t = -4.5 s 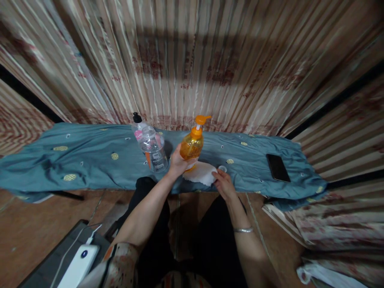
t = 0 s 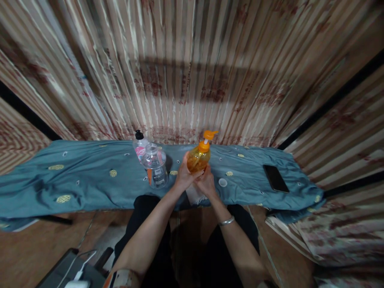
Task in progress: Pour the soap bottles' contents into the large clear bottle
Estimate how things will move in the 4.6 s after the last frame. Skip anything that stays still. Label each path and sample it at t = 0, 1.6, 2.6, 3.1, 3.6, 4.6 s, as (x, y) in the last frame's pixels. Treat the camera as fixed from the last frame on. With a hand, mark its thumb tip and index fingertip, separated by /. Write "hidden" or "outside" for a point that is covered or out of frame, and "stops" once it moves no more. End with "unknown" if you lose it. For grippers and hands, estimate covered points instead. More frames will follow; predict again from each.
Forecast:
orange pump soap bottle: (199, 156) (227, 144) stops
white tissue: (196, 193) (199, 190) (201, 189) (191, 183) (199, 184) (199, 184)
small bottle with pink label: (141, 149) (141, 149) (172, 143) (203, 171) (191, 170) (191, 170)
black bottle cap: (139, 134) (139, 134) (181, 129) (224, 156) (195, 153) (190, 155)
left hand: (203, 172)/(190, 152) (190, 196)/(192, 179) (190, 190)/(191, 175) (182, 179)/(184, 166) (196, 187)/(188, 164) (196, 183)/(189, 168)
right hand: (194, 168)/(197, 162) (195, 155)/(203, 144) (177, 132)/(180, 132) (220, 160)/(220, 158) (193, 158)/(196, 158) (185, 161)/(193, 150)

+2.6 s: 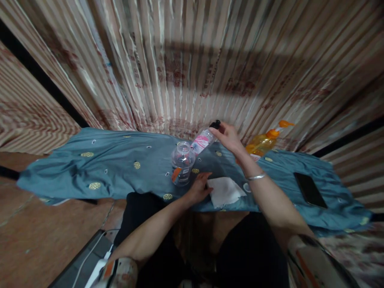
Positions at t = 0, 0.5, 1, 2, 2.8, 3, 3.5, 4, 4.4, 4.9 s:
white tissue: (225, 191) (214, 183) (225, 186) stops
small bottle with pink label: (203, 141) (240, 177) (220, 171) (217, 170) (219, 170) (217, 171) (219, 171) (220, 172) (219, 175) (222, 175)
black bottle cap: (215, 126) (271, 163) (231, 155) (227, 157) (224, 156) (226, 157) (228, 156) (229, 156) (225, 155) (229, 152)
left hand: (211, 189)/(213, 174) (202, 177)/(205, 164) (219, 188)/(211, 163) (219, 183)/(212, 167) stops
right hand: (206, 128)/(208, 128) (260, 165)/(257, 163) (224, 158)/(225, 158) (216, 161)/(223, 149) (227, 161)/(231, 153) (219, 160)/(225, 154) (219, 159)/(227, 152) (219, 157)/(226, 152) (214, 156)/(223, 152) (219, 150)/(220, 144)

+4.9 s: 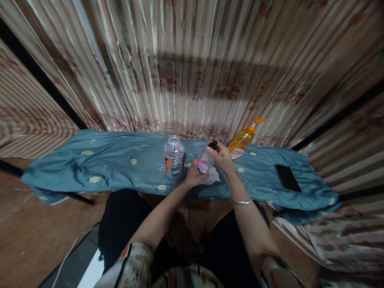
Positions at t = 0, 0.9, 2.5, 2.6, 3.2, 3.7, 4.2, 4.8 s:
black bottle cap: (213, 145) (232, 174) (226, 173) stops
large clear bottle: (174, 158) (174, 158) (174, 158) (174, 157) (176, 160) (199, 189) (233, 199) (253, 198)
right hand: (206, 144)/(207, 140) (229, 172)/(232, 168) (168, 170)/(188, 148) (165, 168)/(184, 147) (169, 175)/(174, 167) (203, 212)/(199, 193) (239, 213)/(224, 210) (258, 214)/(237, 204)

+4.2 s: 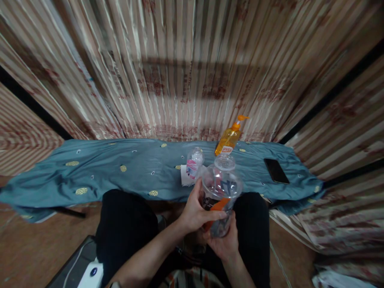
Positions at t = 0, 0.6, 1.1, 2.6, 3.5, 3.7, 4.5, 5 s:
large clear bottle: (220, 198) (242, 195) (226, 193) (230, 186) (236, 192) (236, 189) stops
left hand: (228, 216)/(214, 180) (196, 173)/(184, 149) unknown
right hand: (228, 211)/(215, 209) (247, 209)/(228, 202) (240, 206)/(226, 203) (247, 205)/(244, 196) (253, 209)/(252, 200) (252, 207)/(251, 201) (254, 211)/(254, 198) (254, 207)/(256, 191)

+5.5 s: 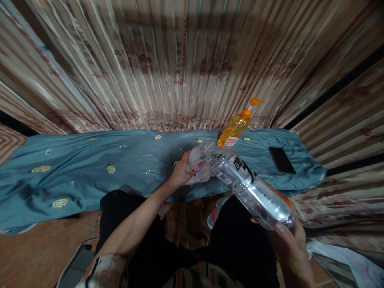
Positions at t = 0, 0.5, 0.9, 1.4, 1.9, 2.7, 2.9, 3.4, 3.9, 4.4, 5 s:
right hand: (272, 216)/(273, 193) (274, 216)/(277, 194) (273, 217)/(278, 194) (274, 218)/(281, 195) stops

